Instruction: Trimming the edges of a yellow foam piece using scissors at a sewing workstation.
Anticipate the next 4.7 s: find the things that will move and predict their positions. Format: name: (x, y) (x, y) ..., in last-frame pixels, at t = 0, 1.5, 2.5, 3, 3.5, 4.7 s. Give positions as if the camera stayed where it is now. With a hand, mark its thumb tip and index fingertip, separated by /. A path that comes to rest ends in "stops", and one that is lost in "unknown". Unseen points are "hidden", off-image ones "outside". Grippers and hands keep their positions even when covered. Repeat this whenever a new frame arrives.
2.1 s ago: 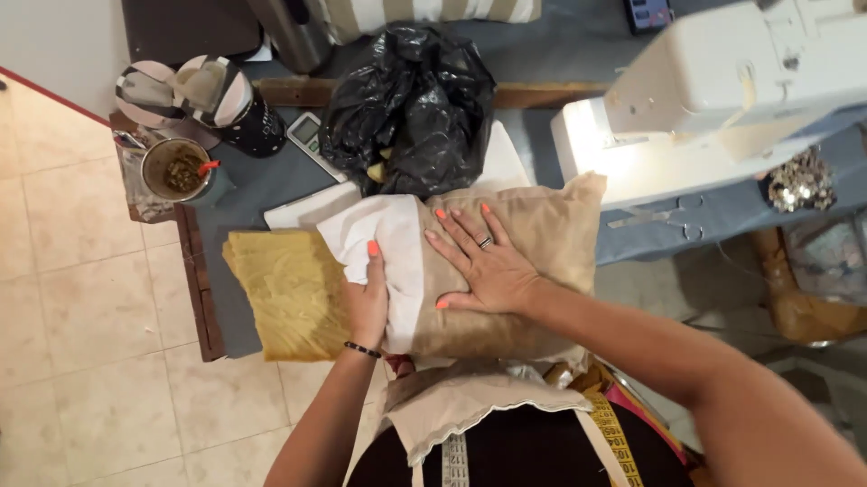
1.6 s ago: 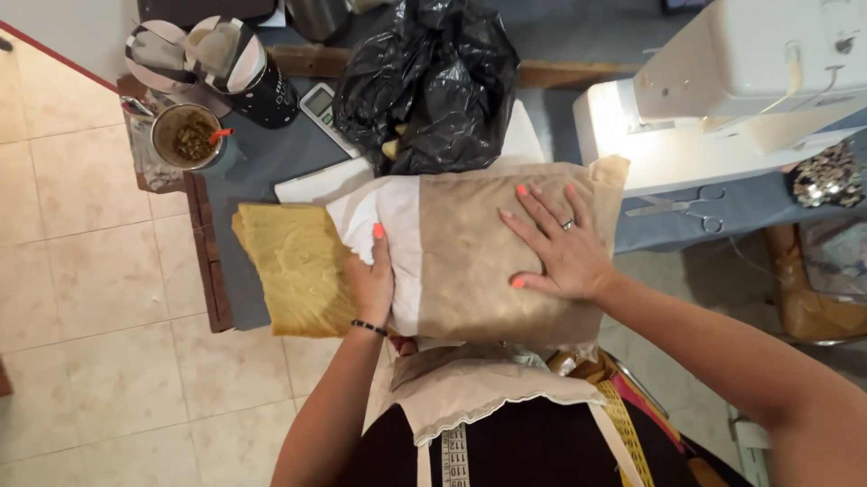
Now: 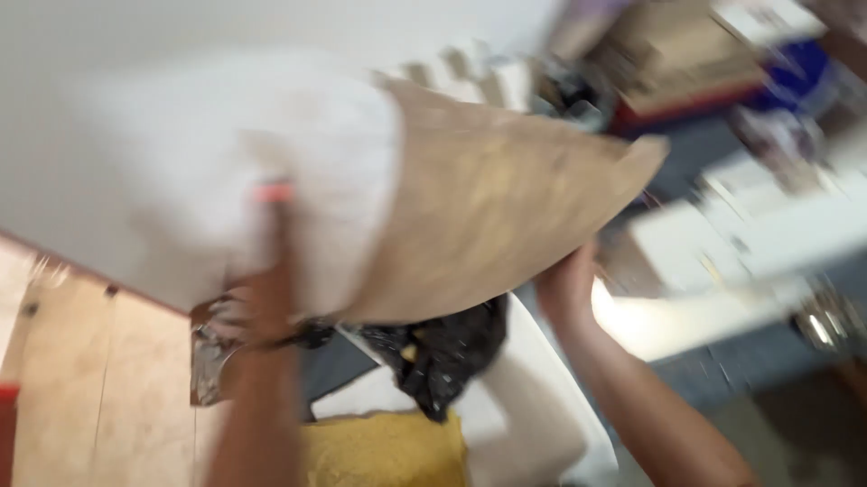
tan and white stuffed cushion cover: (406, 203) (838, 474) (596, 333) stops
metal scissors: (668, 365) (668, 365) hidden hidden hidden (708, 391)
small yellow foam scrap: (408, 353) hidden (399, 351) (391, 365) (382, 379) (377, 403)
left hand: (214, 208)/(254, 173) (688, 414)/(726, 426) (387, 383)/(389, 354) (396, 349)/(404, 335) (374, 361)/(376, 347) (356, 403)/(372, 378)
right hand: (502, 264)/(503, 247) (801, 396)/(770, 375) (696, 406)/(700, 391) (703, 389)/(711, 380) (718, 387)/(728, 387) (718, 403)/(722, 386)

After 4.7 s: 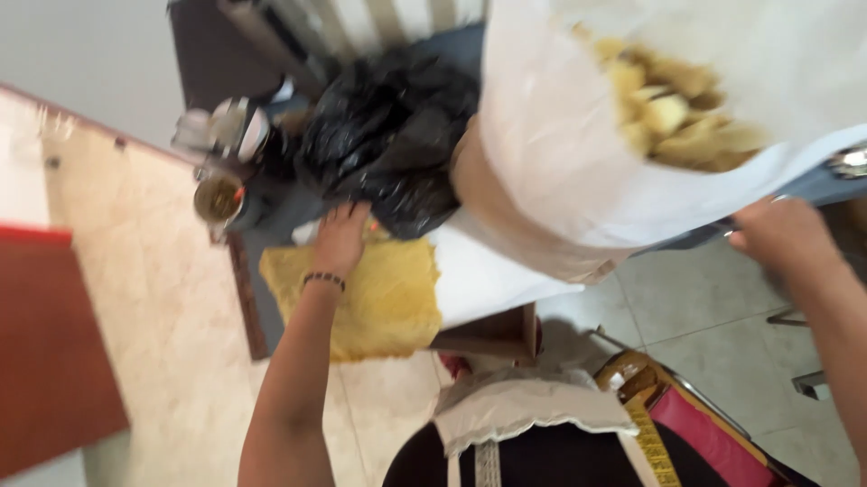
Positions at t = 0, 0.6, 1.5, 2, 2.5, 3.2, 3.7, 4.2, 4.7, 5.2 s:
yellow foam sheet: (359, 298) (359, 298) (359, 298) (337, 319) (334, 344) (341, 340) (342, 339) (337, 316) (94, 446) (147, 379)
metal scissors: (725, 226) (698, 330) (577, 333) (439, 300) (466, 333) (449, 335) (472, 345) (474, 347) (343, 186) (432, 338)
black plastic bag: (393, 135) (393, 135) (393, 135) (393, 135) (393, 135) (393, 135) (393, 135) (393, 135) (400, 128) (391, 220)
small yellow foam scrap: (373, 230) (378, 167) hidden hidden hidden hidden hidden hidden hidden hidden
left hand: (352, 229)/(366, 207) (379, 158)/(418, 151) (373, 328)/(352, 292) (285, 365)/(287, 344) (344, 378)/(330, 358) (361, 381)/(351, 360) (373, 400)/(355, 367) (312, 400)/(313, 333) outside/(103, 445) (182, 442)/(160, 418)
right hand: (735, 241)/(747, 224) (671, 337)/(693, 341) (546, 372)/(559, 351) (407, 327)/(426, 315) (442, 373)/(458, 349) (431, 367)/(457, 359) (456, 393)/(478, 363) (457, 405)/(484, 353) (372, 206)/(365, 184) (447, 311)/(435, 314)

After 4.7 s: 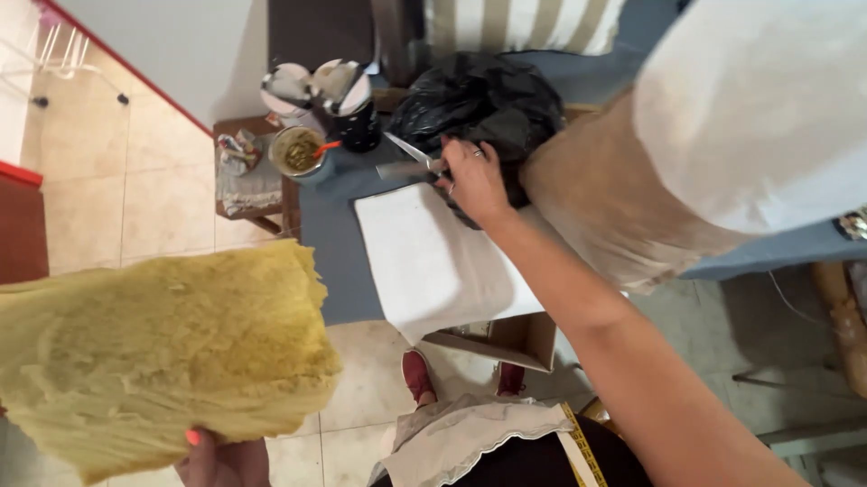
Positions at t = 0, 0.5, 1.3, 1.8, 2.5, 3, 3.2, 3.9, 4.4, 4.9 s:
yellow foam sheet: (169, 358) (224, 299) (314, 248) (315, 223) (373, 271) (360, 261) (366, 261) (360, 252) (379, 259) (376, 243)
metal scissors: (427, 162) (488, 322) (516, 288) (525, 302) (483, 275) (495, 285) (483, 292) (478, 282) (484, 289) (480, 279)
black plastic bag: (481, 124) (461, 205) (454, 222) (460, 202) stops
left hand: (193, 414)/(165, 364) (253, 375)/(226, 348) (329, 313)/(290, 301) (319, 294)/(297, 270) (365, 332)/(351, 313) (348, 321)/(333, 305) (350, 322)/(339, 298) (347, 312)/(343, 299) (357, 313)/(341, 282) (353, 303)/(332, 268)
right hand: (446, 188)/(450, 165) (510, 297)/(500, 297) (501, 323)/(532, 335) (502, 330)/(537, 350) (472, 316)/(495, 317) (483, 318)/(500, 324) (471, 335)/(498, 323) (463, 317)/(486, 326) (476, 330)/(498, 316) (469, 315)/(494, 317)

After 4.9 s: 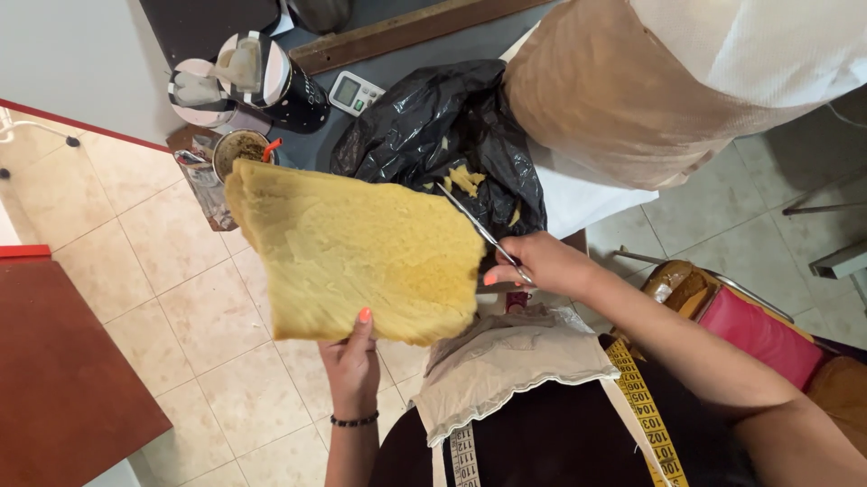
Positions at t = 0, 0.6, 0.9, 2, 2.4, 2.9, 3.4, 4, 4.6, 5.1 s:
yellow foam sheet: (359, 253) (368, 282) (376, 285) (366, 274) (366, 274) (363, 278) (355, 275) (353, 281) (363, 282) (359, 286)
metal scissors: (488, 235) (503, 249) (497, 243) (471, 198) (491, 261) (502, 247) (477, 261) (503, 263) (470, 266) (492, 269)
left hand: (364, 312)/(330, 280) (305, 291)/(317, 247) (319, 289)/(328, 251) (441, 272)/(442, 231) (451, 264)/(447, 234) (443, 258)/(440, 232) (439, 268)/(434, 244) (425, 270)/(418, 252) (436, 281)/(442, 266) (441, 265)/(442, 244)
right hand: (487, 279)/(515, 268) (490, 298)/(500, 267) (489, 287)/(509, 271) (456, 248)/(458, 238) (486, 316)/(517, 292) (501, 288)/(522, 286) (477, 306)/(498, 292) (502, 308)/(518, 298) (465, 307)/(487, 305) (484, 322)/(520, 281)

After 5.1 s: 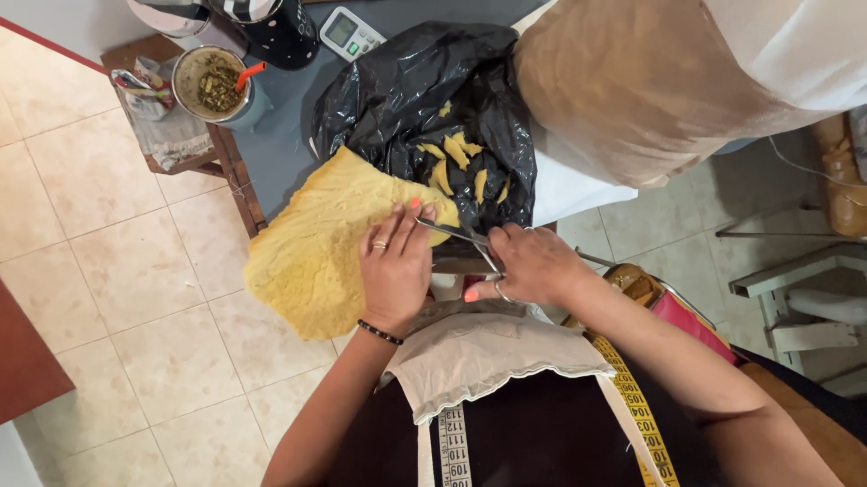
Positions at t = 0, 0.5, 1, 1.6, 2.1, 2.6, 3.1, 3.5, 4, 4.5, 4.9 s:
metal scissors: (477, 241) (490, 235) (465, 233) (450, 228) (480, 240) (458, 229) (446, 240) (452, 238) (448, 247) (442, 232) (499, 172)
left hand: (425, 230)/(432, 207) (422, 231)/(425, 215) (421, 230)/(424, 221) (417, 236)/(423, 230) (407, 229)/(408, 221) (417, 233)/(421, 211) (414, 247)/(418, 239) (412, 245)/(417, 239) (419, 269)/(431, 267) (409, 265)/(422, 262) (281, 318)/(230, 285)
right hand: (463, 294)/(502, 257) (479, 283)/(507, 259) (463, 274)/(487, 267) (451, 279)/(484, 259) (475, 290)/(496, 268) (449, 271)/(468, 275) (443, 281)/(471, 269) (447, 280)/(468, 280) (447, 291)/(467, 278) (441, 275)/(460, 273) (471, 241)/(452, 180)

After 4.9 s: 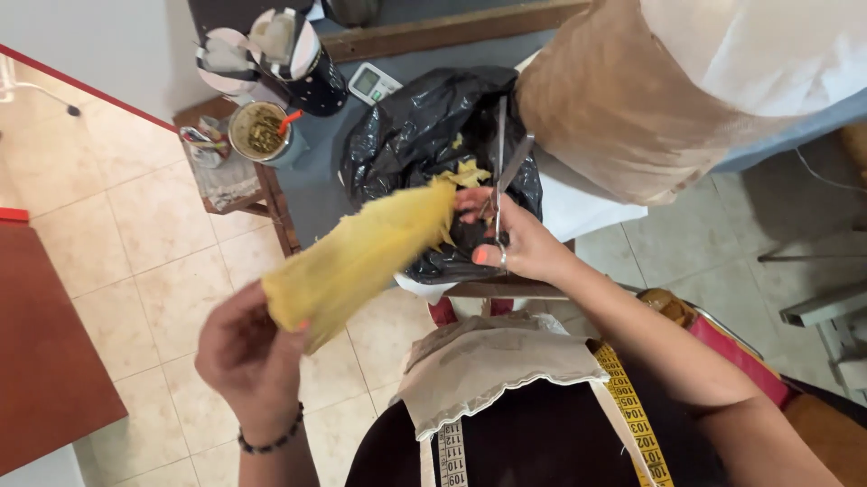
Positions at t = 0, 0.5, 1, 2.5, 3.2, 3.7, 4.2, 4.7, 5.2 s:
yellow foam sheet: (363, 257) (383, 262) (395, 262) (402, 251) (401, 273) (406, 270) (400, 272) (389, 282) (394, 269)
metal scissors: (499, 193) (488, 213) (473, 249) (472, 235) (464, 239) (470, 240) (481, 237) (467, 239) (489, 245)
left hand: (308, 318)/(267, 289) (348, 233)/(304, 209) (363, 214)/(335, 204) (378, 204)/(357, 196) (401, 216)/(378, 210) (399, 209)/(378, 205) (394, 206)/(382, 193) (442, 247)/(441, 230) (427, 239)/(430, 219)
right hand: (474, 253)/(460, 203) (468, 269)/(476, 236) (466, 293)/(489, 279) (463, 282)/(495, 254) (457, 294)/(482, 246) (468, 293)/(494, 250) (473, 278)/(498, 265) (469, 297)/(495, 251) (481, 287)/(505, 268)

